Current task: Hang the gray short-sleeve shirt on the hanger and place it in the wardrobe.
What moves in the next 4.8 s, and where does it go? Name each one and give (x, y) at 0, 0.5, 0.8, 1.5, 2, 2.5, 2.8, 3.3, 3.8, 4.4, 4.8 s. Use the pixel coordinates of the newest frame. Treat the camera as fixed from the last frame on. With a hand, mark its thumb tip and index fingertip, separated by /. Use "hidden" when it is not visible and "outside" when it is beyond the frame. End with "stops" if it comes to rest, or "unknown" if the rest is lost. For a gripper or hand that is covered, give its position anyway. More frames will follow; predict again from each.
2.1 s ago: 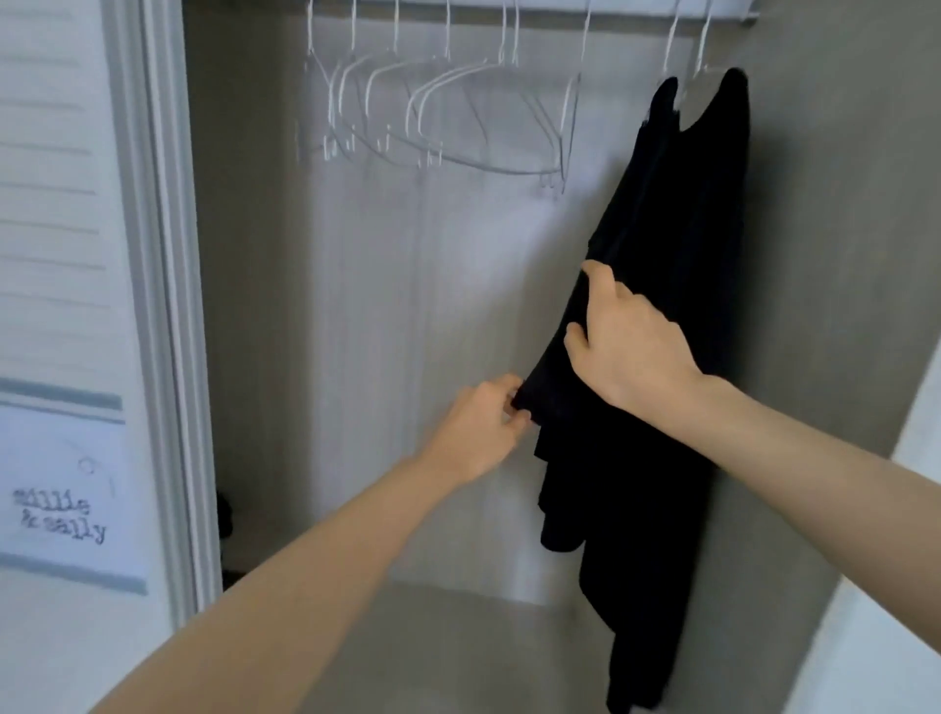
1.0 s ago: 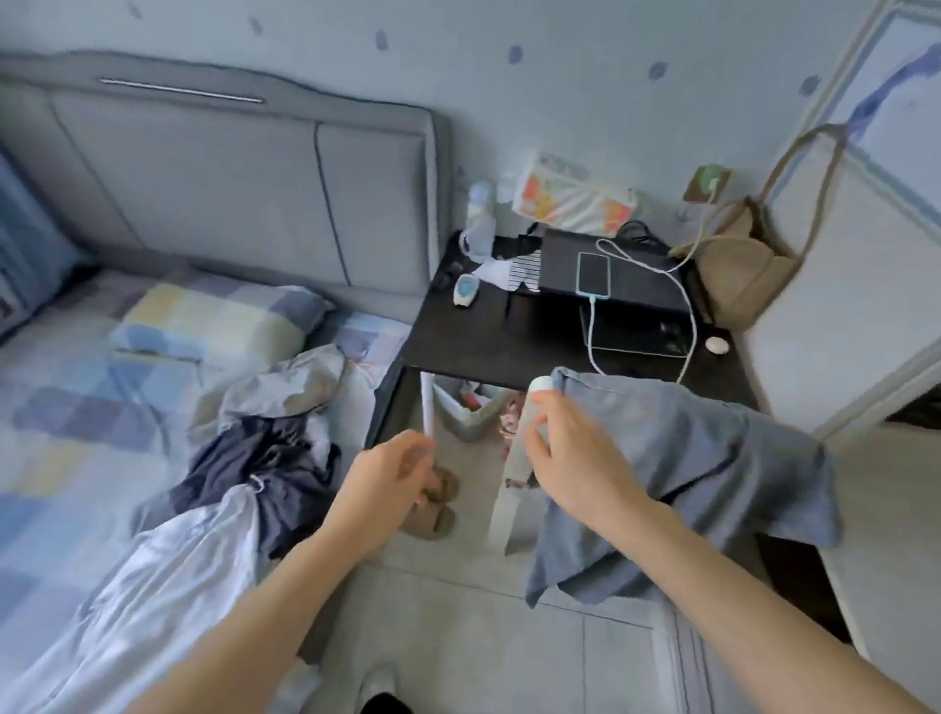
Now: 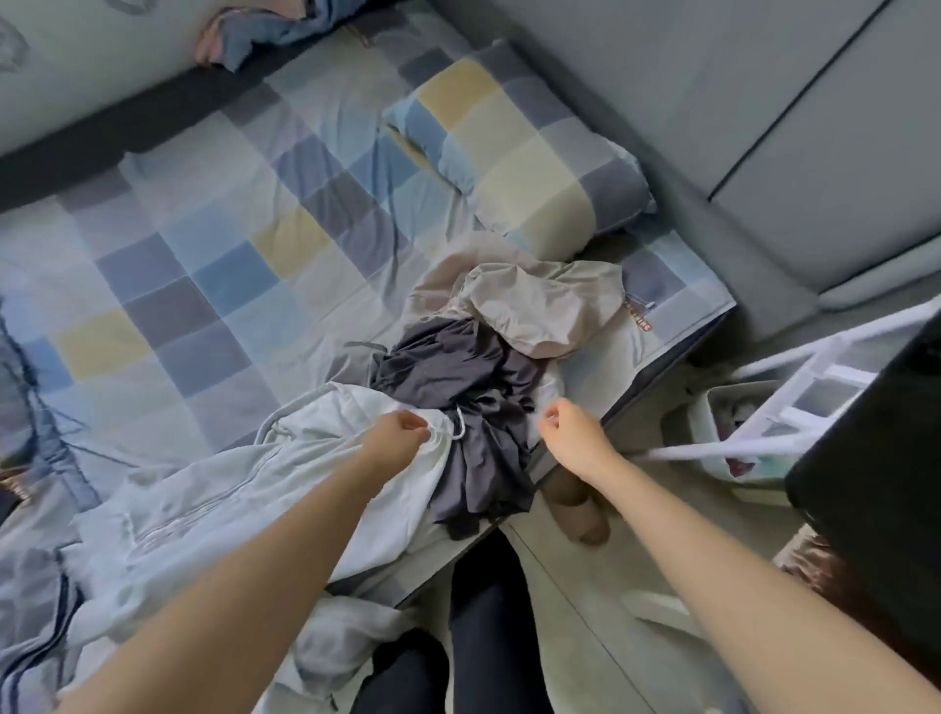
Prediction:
dark gray shirt: (470, 412) (461, 405) (460, 398) (469, 375) (385, 644) hidden hidden hidden hidden hidden hidden
left hand: (423, 436)/(427, 433) (453, 392)/(440, 395) (448, 398)/(420, 387) (407, 337)/(419, 315) (228, 314)/(277, 334) unknown
right hand: (540, 414)/(544, 419) (489, 376)/(479, 352) (481, 356)/(482, 363) (526, 316)/(538, 361) outside/(756, 711) unknown

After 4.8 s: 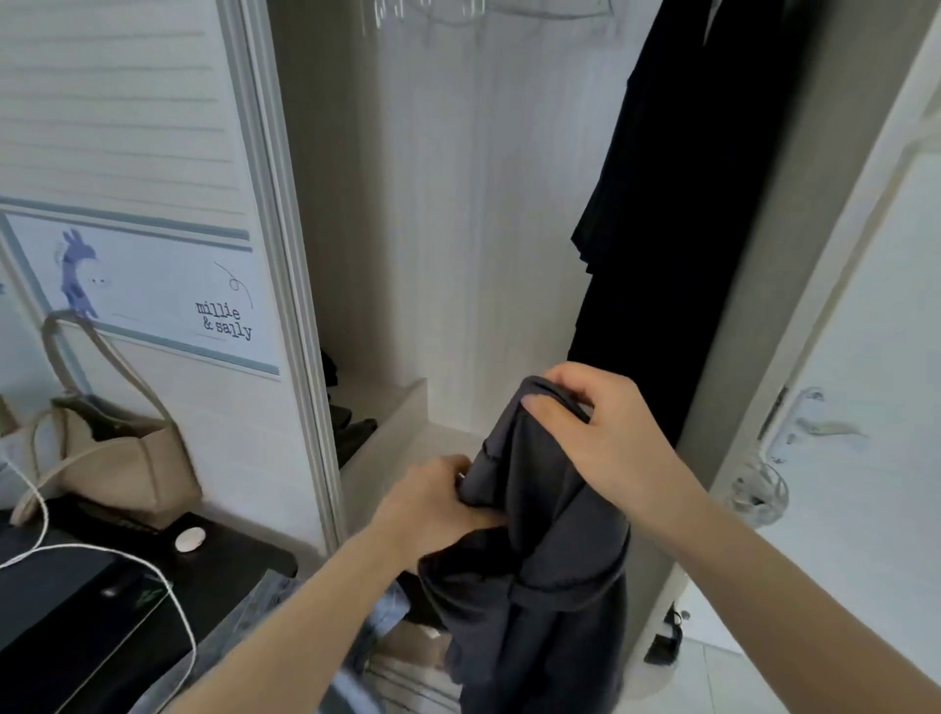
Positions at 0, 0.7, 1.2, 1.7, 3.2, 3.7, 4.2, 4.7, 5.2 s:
dark gray shirt: (541, 567) (467, 525) (448, 375) (456, 225) (423, 351) (391, 426) (373, 438) (431, 413) (402, 394)
white wire hanger: hidden outside outside outside (564, 36) (519, 245) (484, 278) (445, 271) (428, 249)
left hand: (502, 513)/(482, 494) (409, 398)/(419, 408) (430, 229)/(432, 224) (441, 100)/(446, 95) (418, 206)/(422, 201) (365, 273)/(371, 273) (366, 271)/(372, 273) (409, 193)/(431, 203) (417, 146)/(390, 204)
right hand: (524, 390)/(528, 412) (571, 419)/(591, 433) (526, 311)/(535, 306) outside (582, 124)/(565, 125) (639, 276)/(586, 300) (620, 297)/(577, 328) (537, 308)/(517, 340) (549, 300)/(514, 330)

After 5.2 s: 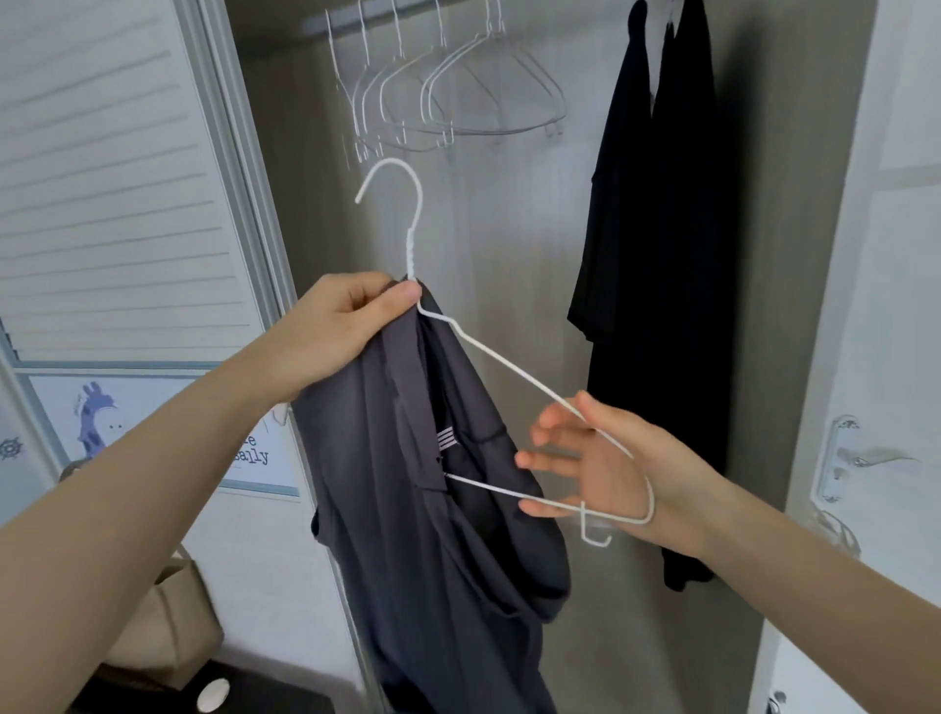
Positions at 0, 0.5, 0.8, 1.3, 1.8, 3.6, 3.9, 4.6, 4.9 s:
dark gray shirt: (434, 523) (397, 508) (426, 544) (448, 578) (447, 570) (536, 183) (552, 190) (556, 236) (556, 236)
white wire hanger: (448, 395) (447, 367) (389, 389) (435, 393) (419, 356) hidden outside outside outside
left hand: (416, 281)/(397, 333) (394, 272)/(354, 323) (341, 329)/(292, 373) (438, 360)/(406, 411) (387, 375)/(354, 412) (513, 190)/(518, 163) (530, 197)/(532, 192) (518, 281)/(516, 262) (418, 408)/(418, 387)
right hand: (569, 409)/(538, 440) (473, 586)/(459, 551) (568, 499)/(563, 484) (497, 374)/(496, 349) (520, 366)/(537, 395) unknown

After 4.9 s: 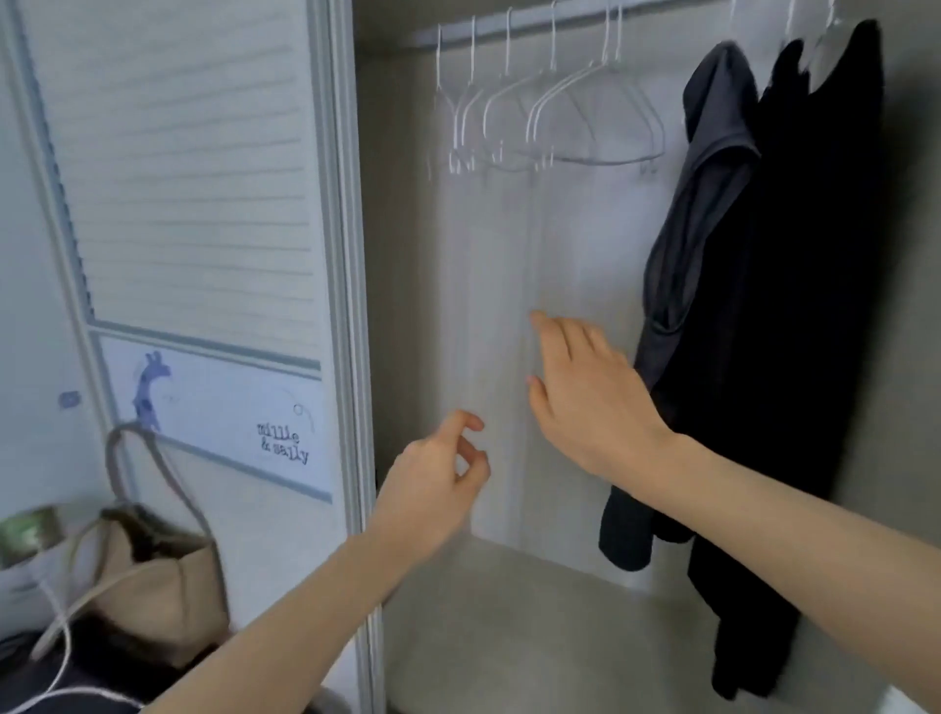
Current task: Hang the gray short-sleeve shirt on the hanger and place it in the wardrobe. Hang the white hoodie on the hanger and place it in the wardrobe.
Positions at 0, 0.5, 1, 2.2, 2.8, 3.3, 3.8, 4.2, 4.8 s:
left hand: (481, 454)/(483, 430) outside unknown
right hand: (534, 371)/(541, 303) outside unknown

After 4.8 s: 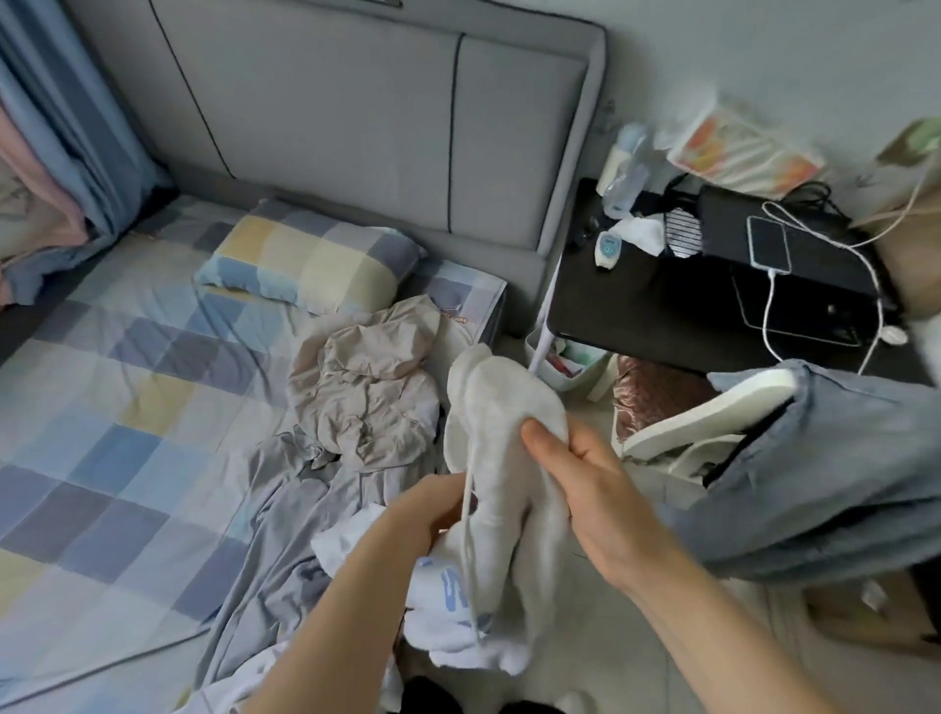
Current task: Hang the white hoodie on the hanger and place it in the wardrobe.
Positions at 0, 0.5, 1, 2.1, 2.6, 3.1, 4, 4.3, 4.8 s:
white hoodie with blue lettering: (485, 530) (798, 576) outside outside outside outside hidden hidden hidden
left hand: (482, 484)/(487, 486) (551, 457)/(566, 454) (900, 496)/outside outside outside outside unknown
right hand: (523, 420)/(498, 406) (802, 544)/(787, 548) (761, 568)/(751, 558) outside outside outside unknown

